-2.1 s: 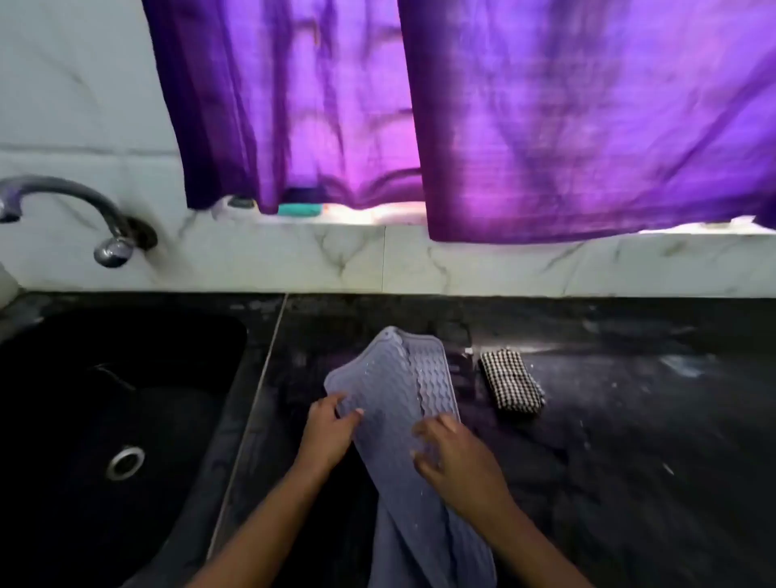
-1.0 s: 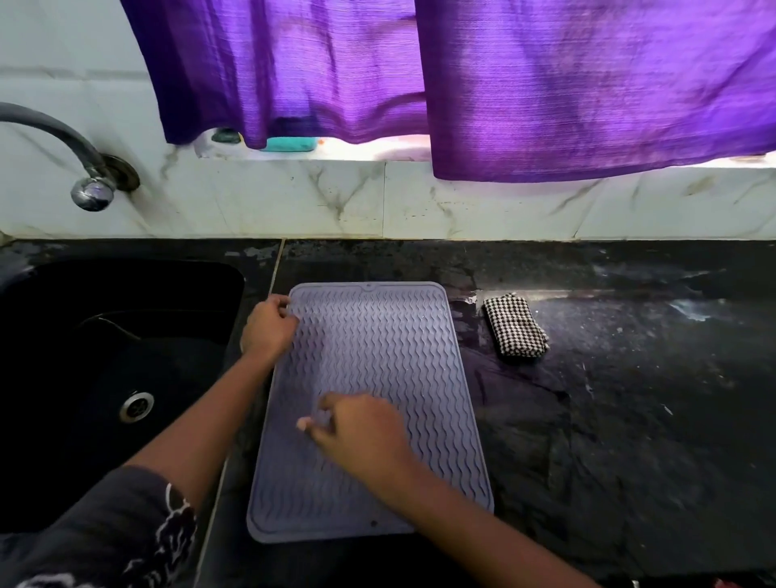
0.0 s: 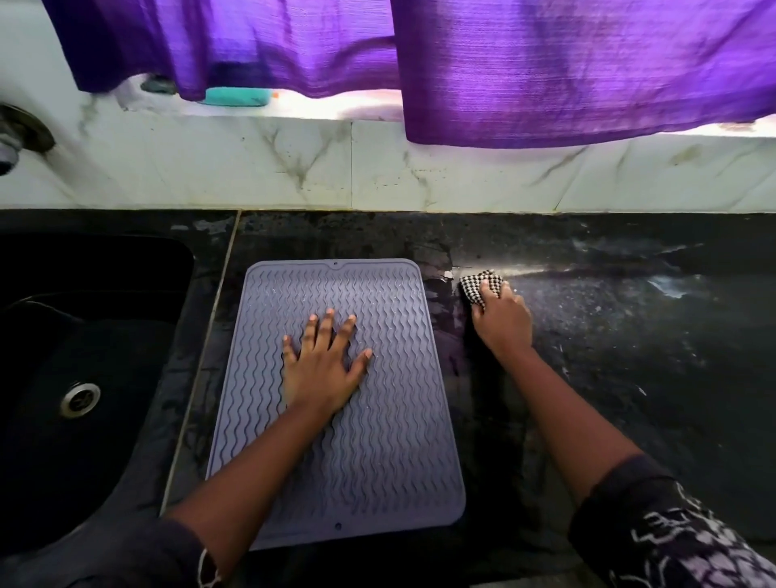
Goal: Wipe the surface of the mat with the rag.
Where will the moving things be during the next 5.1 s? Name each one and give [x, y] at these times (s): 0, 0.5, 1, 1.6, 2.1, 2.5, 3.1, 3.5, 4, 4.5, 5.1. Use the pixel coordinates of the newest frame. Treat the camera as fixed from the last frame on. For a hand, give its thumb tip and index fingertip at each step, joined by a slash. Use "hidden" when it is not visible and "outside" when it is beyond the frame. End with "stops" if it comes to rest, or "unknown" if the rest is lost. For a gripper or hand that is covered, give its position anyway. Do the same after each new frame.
black-and-white checkered rag: [485, 291] [409, 271] [395, 274] [400, 276] [398, 292] [395, 273] [393, 268] [397, 298] [396, 282] [401, 317] [428, 315]
left hand: [366, 348]/[349, 312] [362, 326]/[347, 307] [348, 290]/[340, 262] [349, 289]/[341, 261] [350, 290]/[340, 263] [349, 289]/[340, 261] [350, 288]/[340, 260] [349, 291]/[340, 262] [349, 288]/[339, 261] [350, 291]/[339, 263] [358, 332]/[347, 300]
right hand: [477, 306]/[488, 286] [406, 270]/[415, 263] [364, 297]/[379, 263] [397, 285]/[402, 262] [384, 318]/[391, 286] [380, 287]/[386, 259] [375, 277]/[385, 254] [383, 319]/[391, 294] [376, 291]/[383, 267] [384, 338]/[391, 311] [435, 312]/[428, 295]

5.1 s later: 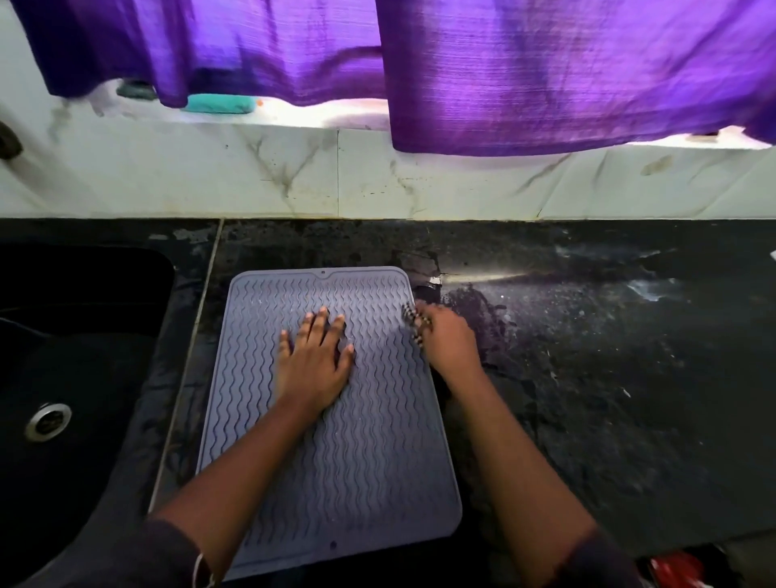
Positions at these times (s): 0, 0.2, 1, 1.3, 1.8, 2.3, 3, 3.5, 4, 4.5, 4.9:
black-and-white checkered rag: [421, 324] [424, 298] [423, 306] [430, 328] [437, 349] [407, 345] [405, 391] [401, 386] [391, 358] [402, 382] [408, 444]
right hand: [426, 321]/[418, 303] [423, 300]/[408, 287] [416, 310]/[410, 296] [424, 309]/[410, 301] [424, 319]/[416, 316] [387, 356]/[391, 322] [393, 402]/[387, 370] [375, 402]/[381, 371] [364, 373]/[379, 338] [375, 396]/[390, 358] [393, 469]/[394, 419]

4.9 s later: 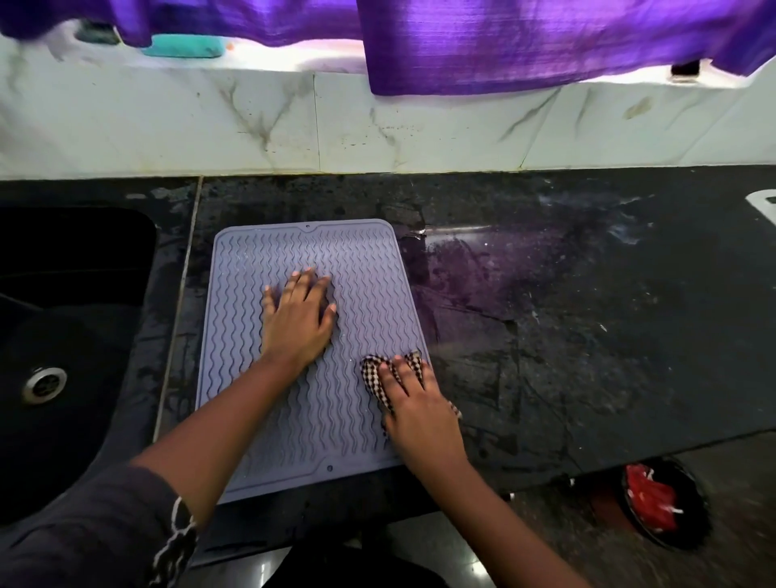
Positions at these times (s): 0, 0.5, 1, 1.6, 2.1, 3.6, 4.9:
black-and-white checkered rag: [396, 378] [397, 391] [403, 357] [400, 388] [413, 405] [461, 411] [325, 253]
left hand: [332, 302]/[322, 271] [327, 354]/[309, 313] [327, 354]/[305, 315] [327, 354]/[307, 315] [327, 354]/[306, 316] [327, 354]/[306, 315] [271, 277]/[269, 253]
right hand: [383, 400]/[382, 357] [383, 419]/[387, 384] [397, 373]/[398, 337] [402, 409]/[396, 364] [420, 422]/[409, 377] [464, 417]/[438, 392] [304, 257]/[327, 231]

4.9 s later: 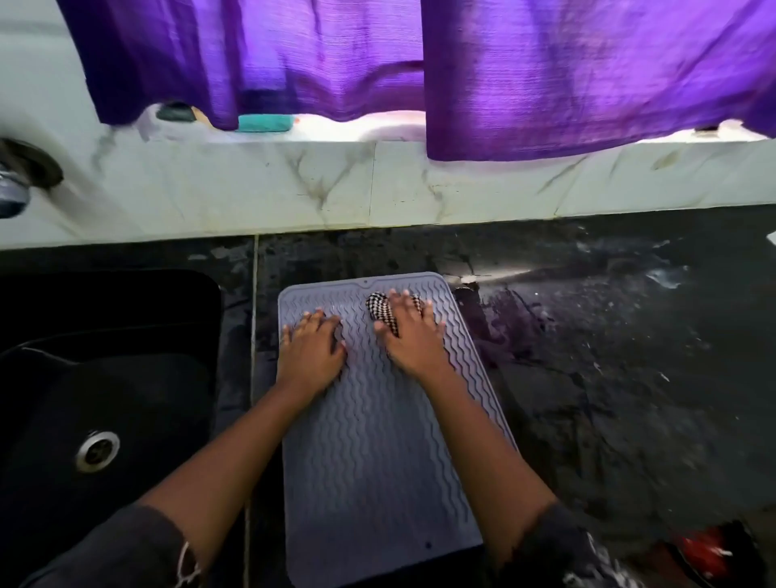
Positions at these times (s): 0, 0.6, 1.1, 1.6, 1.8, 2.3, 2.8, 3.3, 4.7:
black-and-white checkered rag: [395, 313] [399, 321] [376, 296] [385, 313] [390, 307] [381, 299] [401, 305] [404, 320] [396, 325]
right hand: [378, 318]/[394, 290] [398, 299]/[410, 294] [358, 307]/[370, 277] [382, 332]/[375, 302] [397, 314]/[393, 287] [365, 318]/[373, 285] [391, 320]/[395, 288] [411, 325]/[409, 299] [384, 342]/[388, 306]

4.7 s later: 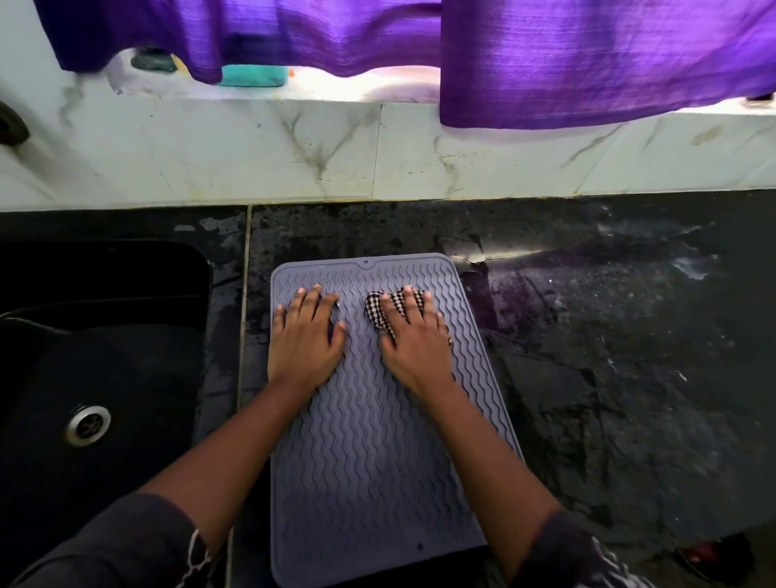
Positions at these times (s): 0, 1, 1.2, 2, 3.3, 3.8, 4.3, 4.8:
black-and-white checkered rag: [396, 312] [401, 381] [386, 341] [401, 407] [403, 444] [428, 463] [443, 467] [416, 484]
left hand: [341, 322]/[332, 294] [339, 321]/[332, 295] [331, 332]/[323, 302] [336, 391]/[317, 347] stops
right hand: [382, 330]/[388, 291] [404, 387]/[391, 357] [382, 361]/[372, 322] [402, 442]/[385, 398] [374, 474]/[386, 424] [403, 476]/[414, 427] [457, 492]/[437, 443] [414, 524]/[398, 469]

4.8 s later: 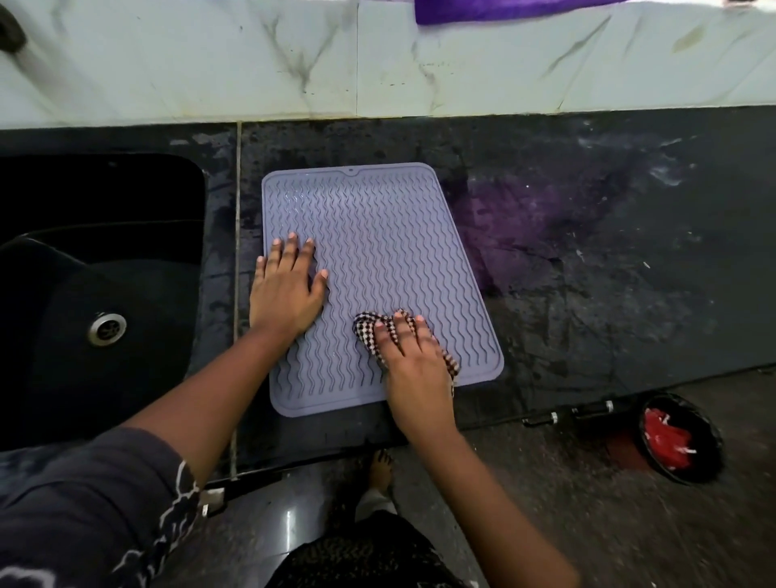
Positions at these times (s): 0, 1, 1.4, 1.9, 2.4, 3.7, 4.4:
black-and-white checkered rag: [394, 339] [319, 182] [323, 203] [331, 189] [325, 187] [321, 197] [331, 213]
left hand: [323, 268]/[306, 236] [278, 208]/[271, 184] stops
right hand: [392, 371]/[379, 328] [306, 196]/[312, 165] [323, 203]/[319, 181] [365, 173]/[368, 162] [313, 183]/[339, 163] [314, 202]/[309, 176] [324, 222]/[310, 195]

